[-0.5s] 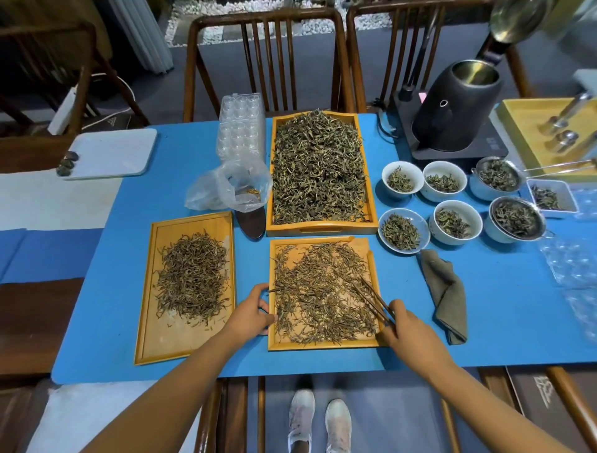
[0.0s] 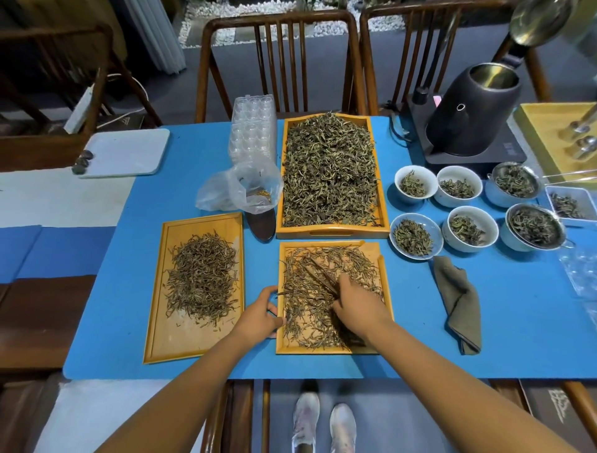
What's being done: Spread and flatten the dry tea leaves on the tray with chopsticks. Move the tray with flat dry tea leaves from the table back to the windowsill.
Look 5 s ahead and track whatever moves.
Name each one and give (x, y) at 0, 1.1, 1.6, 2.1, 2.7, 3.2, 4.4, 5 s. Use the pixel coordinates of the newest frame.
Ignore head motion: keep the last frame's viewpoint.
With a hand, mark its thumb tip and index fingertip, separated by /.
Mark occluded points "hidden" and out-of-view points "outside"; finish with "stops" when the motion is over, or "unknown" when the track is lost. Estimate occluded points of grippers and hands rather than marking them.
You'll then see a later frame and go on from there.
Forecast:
square wooden tray of dry tea leaves: (333, 297) (333, 297) (333, 297) (333, 297) (330, 299) (331, 300) (171, 283) outside
pair of wooden chopsticks: (324, 278) (424, 296) (419, 299) (419, 300) (419, 300) (419, 300) hidden hidden
left hand: (284, 319)/(279, 286) (282, 319)/(277, 288) (284, 320)/(278, 288) (284, 295)/(278, 286) (273, 283)/(274, 304) (267, 280)/(272, 298) (39, 310)/(61, 338) unknown
right hand: (335, 299)/(338, 284) (429, 319)/(433, 311) (423, 316)/(427, 313) (392, 294)/(394, 284) (387, 286)/(381, 288) (389, 282)/(382, 288) (235, 206)/(235, 218) outside

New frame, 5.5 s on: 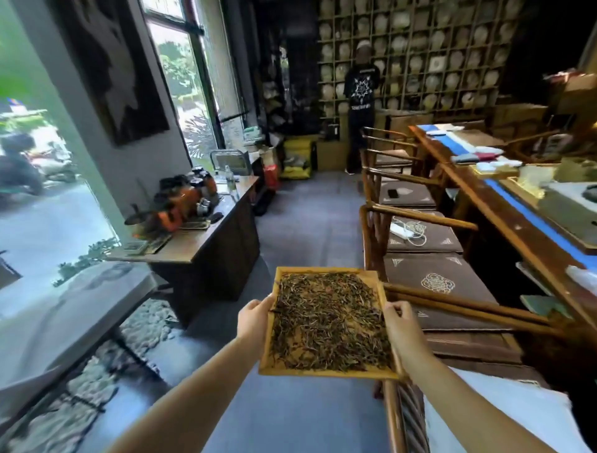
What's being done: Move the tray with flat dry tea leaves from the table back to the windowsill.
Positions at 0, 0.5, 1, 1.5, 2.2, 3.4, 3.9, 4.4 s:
square wooden tray of dry tea leaves: (329, 320) (235, 282) (206, 226) (190, 208) (172, 199) (178, 238) (180, 242) (180, 243)
left hand: (278, 297)/(276, 312) (188, 269)/(189, 279) (170, 218)/(172, 224) (161, 201)/(163, 207) (145, 198)/(149, 202) (158, 246)/(163, 247) (159, 250)/(166, 251) (160, 251)/(166, 253)
right hand: (386, 301)/(383, 309) (276, 261)/(275, 269) (235, 208)/(236, 213) (213, 192)/(214, 196) (187, 184)/(188, 188) (183, 224)/(183, 226) (184, 229)/(185, 231) (185, 230)/(185, 231)

